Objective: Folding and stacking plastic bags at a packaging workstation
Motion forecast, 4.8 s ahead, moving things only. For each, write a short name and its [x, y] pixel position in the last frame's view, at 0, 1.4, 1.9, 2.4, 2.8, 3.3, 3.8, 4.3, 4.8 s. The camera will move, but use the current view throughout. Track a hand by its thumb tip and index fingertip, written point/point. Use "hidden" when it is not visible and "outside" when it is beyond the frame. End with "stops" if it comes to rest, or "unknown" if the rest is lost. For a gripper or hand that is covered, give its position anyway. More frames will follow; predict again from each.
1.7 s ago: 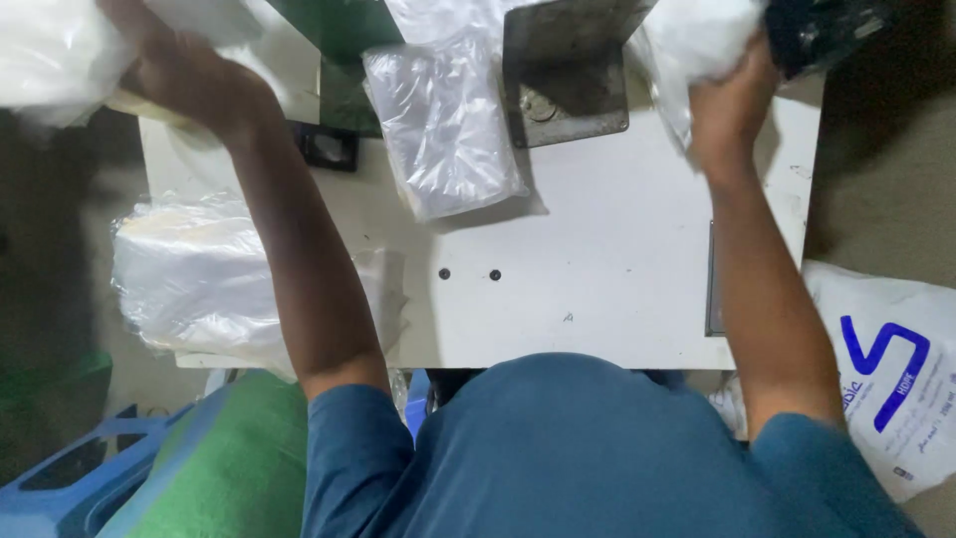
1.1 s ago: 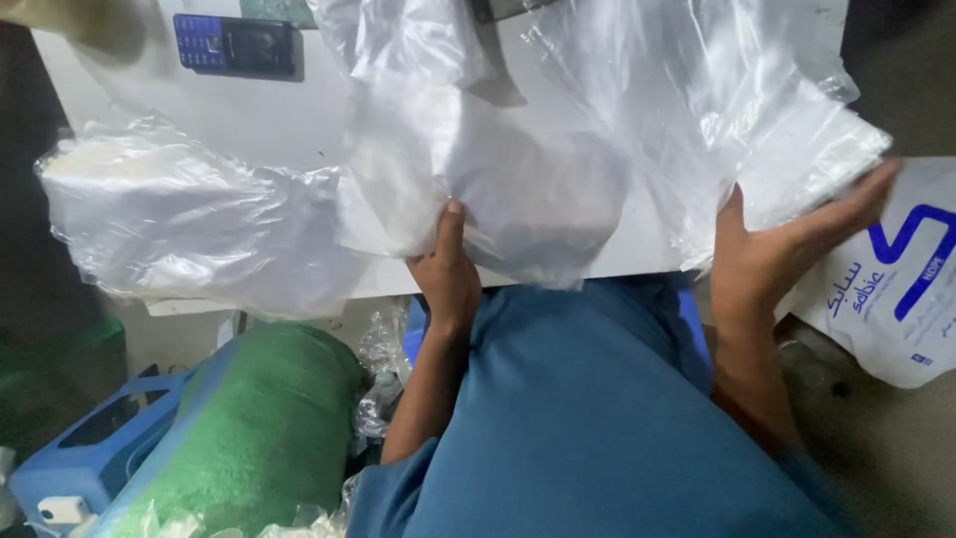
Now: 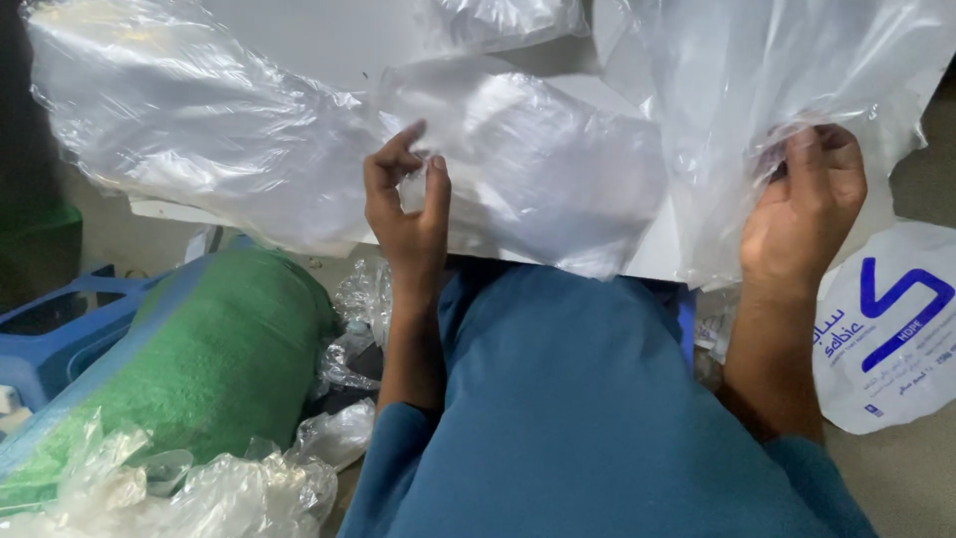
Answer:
small stack of clear plastic bags: [530, 164] [530, 164] [530, 164] [530, 164] [530, 164] [530, 164] [503, 192] [588, 288] [558, 293]
single large clear plastic bag: [777, 120] [501, 178] [460, 176] [146, 328] [291, 251] [204, 165] hidden hidden hidden
left hand: [439, 162]/[416, 165] [336, 192]/[381, 161] [354, 204]/[343, 177] [151, 484]/outside [201, 347]/[161, 336] [396, 207]/[342, 185] [467, 220]/[479, 237] [516, 335]/[517, 303] [503, 348]/[484, 282]
right hand: [793, 132]/[797, 127] [505, 209]/[475, 211] [513, 208]/[509, 187] [426, 237]/[409, 205] [466, 207]/[455, 195] [595, 201]/[646, 152] [481, 153]/[527, 126] [608, 309]/[590, 279] [563, 297]/[527, 295]

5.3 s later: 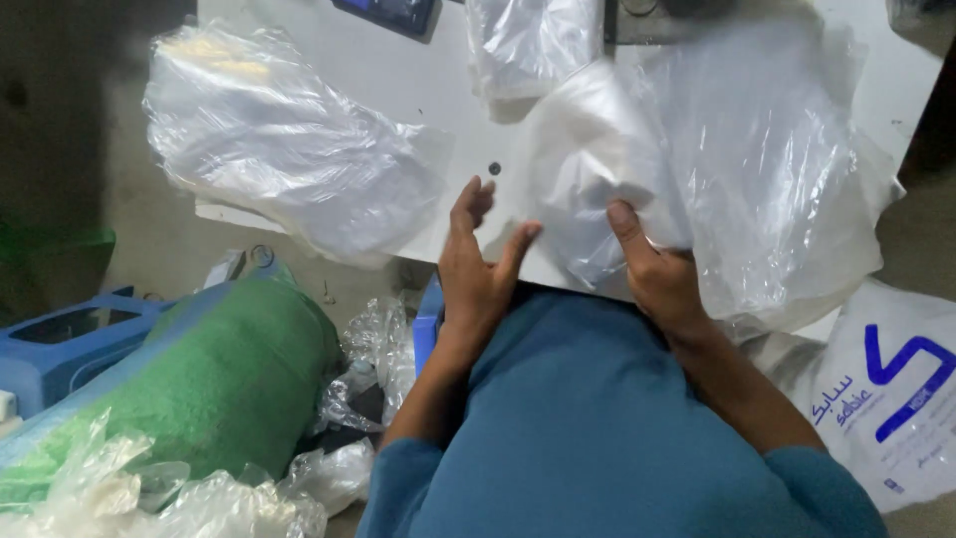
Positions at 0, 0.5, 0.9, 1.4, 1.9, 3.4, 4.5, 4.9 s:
small stack of clear plastic bags: [600, 172] [634, 197] [672, 168] [668, 174] [658, 174] [552, 260] [469, 192] [469, 192]
large stack of clear plastic bags: [777, 172] [777, 172] [777, 172] [777, 172] [777, 172] [777, 172] [750, 199] [839, 166]
clear plastic wrapper bag: hidden hidden hidden [320, 169] [317, 160] [503, 195] [473, 183] [473, 183]
left hand: [546, 237]/[483, 184] [577, 280]/[558, 206] [394, 208]/[371, 210] [397, 184]/[385, 175] [427, 171]/[414, 175] [566, 221]/[563, 212] [708, 217]/[683, 227] [779, 216]/[744, 158]
right hand: [568, 242]/[569, 220] [606, 237]/[616, 186] [639, 200]/[678, 157] [627, 199]/[662, 156] [617, 198]/[653, 156] [572, 231]/[567, 210] [754, 153]/[842, 121] [815, 222]/[916, 149]

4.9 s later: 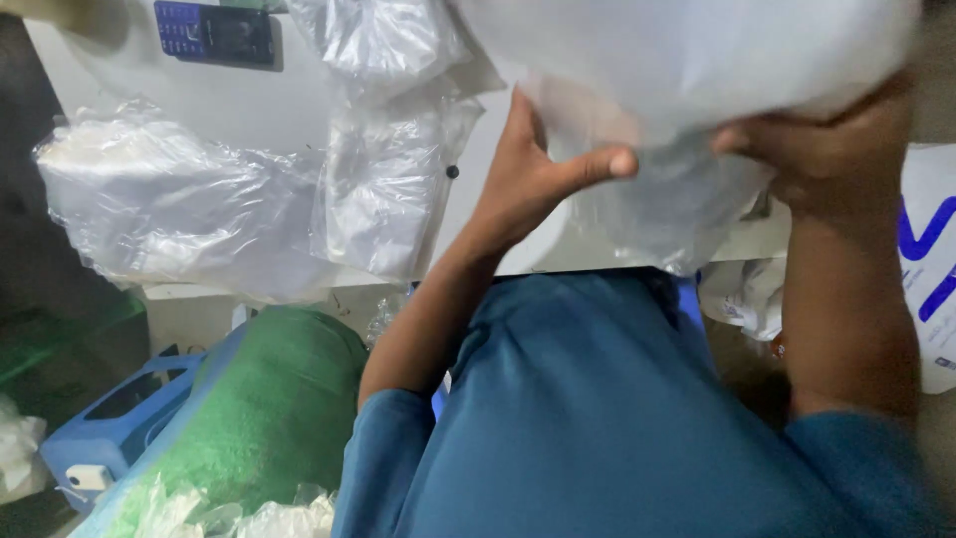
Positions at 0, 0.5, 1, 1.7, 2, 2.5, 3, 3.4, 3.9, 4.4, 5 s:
small stack of clear plastic bags: [381, 194] [381, 194] [381, 194] [381, 194] [381, 194] [419, 147] [472, 241] [523, 236] [513, 238] [515, 245] [520, 191]
large stack of clear plastic bags: [687, 90] [542, 290] [521, 286] [457, 174] [460, 170] [613, 81] [500, 198] [507, 205] [499, 209] [493, 238] [508, 175]
clear plastic wrapper bag: [388, 176] [388, 176] [388, 176] [388, 176] [388, 176] [424, 145] [472, 241] hidden hidden hidden hidden
left hand: [626, 174]/[597, 103] [513, 325]/[521, 268] [470, 315]/[471, 297] [473, 205]/[442, 155] [489, 212]/[468, 179] [398, 221]/[391, 228] [449, 292]/[435, 292] [530, 220]/[496, 166] [536, 223]/[495, 162] [339, 276]/[337, 269] [284, 242]/[274, 256]
right hand: [708, 146]/[800, 24] [689, 191]/[696, 111] [561, 294]/[527, 285] [519, 207]/[514, 179] [524, 219]/[525, 208] [664, 103]/[696, 54] [541, 219]/[547, 177] [545, 216]/[568, 158] [527, 216]/[563, 188] [560, 222]/[561, 208] [575, 181]/[593, 167]

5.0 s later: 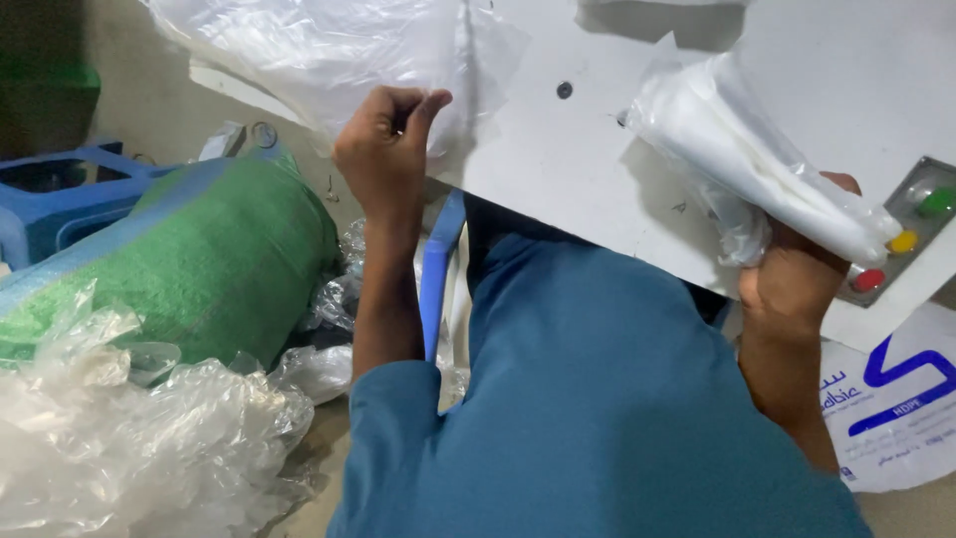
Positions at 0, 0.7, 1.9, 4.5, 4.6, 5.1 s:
small stack of clear plastic bags: [739, 179] [753, 181] [913, 148] hidden hidden hidden
large stack of clear plastic bags: [762, 157] [745, 162] [852, 146] hidden hidden hidden
clear plastic wrapper bag: [366, 60] [375, 13] [834, 116] hidden hidden hidden
stack of translucent plastic bags: hidden hidden hidden outside [875, 336] [696, 289]
left hand: [449, 97]/[427, 106] [437, 58]/[435, 63] [946, 228]/outside [843, 159]/outside [685, 214]/[801, 136] [668, 305]/[678, 210]
right hand: [786, 197]/[813, 193] [765, 216]/[792, 169] [806, 234]/[811, 225] outside outside/[919, 433] [721, 283]/[658, 276]

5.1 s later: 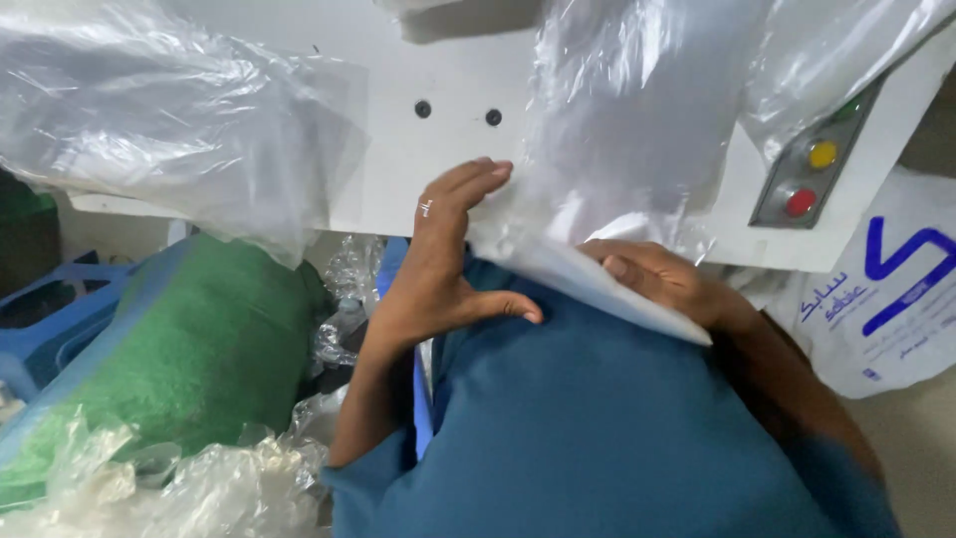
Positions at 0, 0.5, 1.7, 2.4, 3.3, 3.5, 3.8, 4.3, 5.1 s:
stack of translucent plastic bags: [597, 276] [621, 118] [611, 109] [623, 106] [535, 136] [618, 104] [496, 185] [517, 127] [603, 122]
stack of translucent plastic bags: [635, 112] [635, 112] [635, 112] [635, 112] [635, 112] [635, 112] [635, 112] [635, 112] [748, 57]
clear plastic wrapper bag: hidden hidden hidden [229, 124] [420, 122] [459, 130] [469, 123] [512, 116] [603, 122]
left hand: [548, 317]/[531, 218] [531, 203]/[493, 157] [343, 156]/[323, 151] [284, 132]/[274, 135] [418, 141]/[434, 148] [397, 121]/[427, 139] [454, 132]/[460, 134] [569, 189]/[565, 162] [726, 75]/[693, 90]
right hand: [612, 269]/[565, 270] [606, 213]/[598, 162] [598, 149]/[649, 68] [601, 145]/[659, 64] [529, 163]/[560, 121] [585, 133]/[629, 79] [550, 209]/[529, 179] [572, 209]/[542, 178] [848, 142]/[863, 41]

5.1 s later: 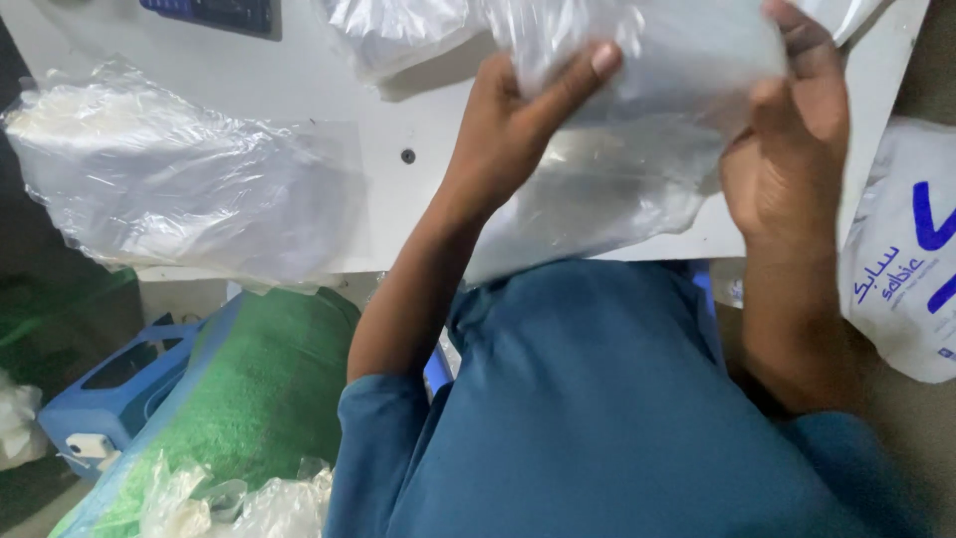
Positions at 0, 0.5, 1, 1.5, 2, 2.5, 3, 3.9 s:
stack of translucent plastic bags: [590, 202] [590, 202] [590, 202] [590, 202] [484, 176] [489, 163] [501, 258] [539, 167]
stack of translucent plastic bags: [642, 60] [556, 239] [555, 219] [524, 152] [546, 106] [509, 136] [524, 216] [552, 135]
clear plastic wrapper bag: [590, 202] [590, 202] [590, 202] [590, 202] [484, 176] hidden hidden hidden
left hand: [604, 85]/[592, 100] [508, 287]/[486, 318] [511, 247]/[465, 205] [516, 228]/[478, 182] [489, 221]/[470, 220] [517, 180]/[477, 127] [463, 267]/[439, 221] [286, 212]/[283, 222]
right hand: [754, 121]/[760, 23] [658, 198]/[654, 139] [610, 252]/[578, 223] [561, 196]/[566, 153] [578, 154]/[582, 122] [526, 120]/[569, 55] [583, 229]/[554, 168] [592, 190]/[602, 144]

